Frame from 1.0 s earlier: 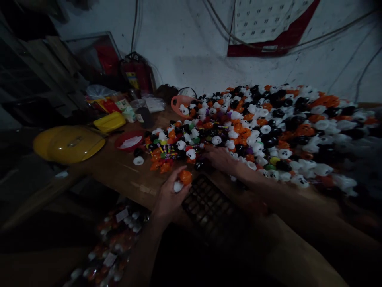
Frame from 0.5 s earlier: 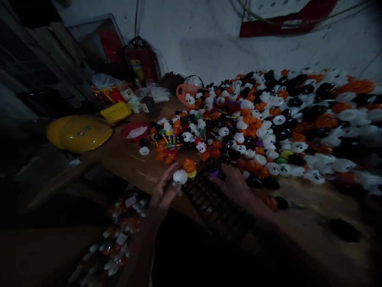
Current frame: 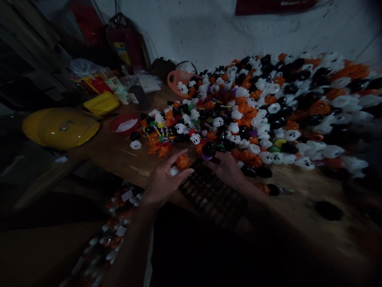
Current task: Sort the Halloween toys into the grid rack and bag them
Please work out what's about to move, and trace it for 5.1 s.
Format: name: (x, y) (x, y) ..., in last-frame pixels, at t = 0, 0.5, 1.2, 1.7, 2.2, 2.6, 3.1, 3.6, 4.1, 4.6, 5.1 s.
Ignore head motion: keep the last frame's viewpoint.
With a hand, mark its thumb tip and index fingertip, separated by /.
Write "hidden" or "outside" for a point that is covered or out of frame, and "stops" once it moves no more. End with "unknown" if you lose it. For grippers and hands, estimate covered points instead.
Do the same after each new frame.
black toy with purple collar: (208, 151) (198, 147) (197, 156) (199, 159) (189, 155) (191, 158) (191, 157) (191, 160) (192, 162) (189, 160) (190, 154)
black toy with white collar: hidden hidden hidden hidden hidden hidden (224, 152) (207, 169) (211, 159) (207, 146) (199, 150)
left hand: (191, 167)/(186, 150) (187, 170)/(182, 155) (186, 171)/(182, 152) (188, 172)/(187, 153) (196, 161)/(196, 144) (196, 159)/(197, 151) (195, 160)/(197, 148) (194, 163)/(197, 152) (193, 166)/(197, 153) (194, 164)/(196, 153) (199, 157)/(197, 138)
right hand: (206, 163)/(205, 162) (194, 162)/(192, 161) (192, 165)/(192, 160) (196, 166)/(195, 167) (193, 168)/(190, 168) (216, 162)/(211, 161) (234, 145)/(232, 143) (224, 175)/(220, 172) (219, 169)/(217, 166) (203, 157)/(200, 155) (202, 161)/(200, 159)

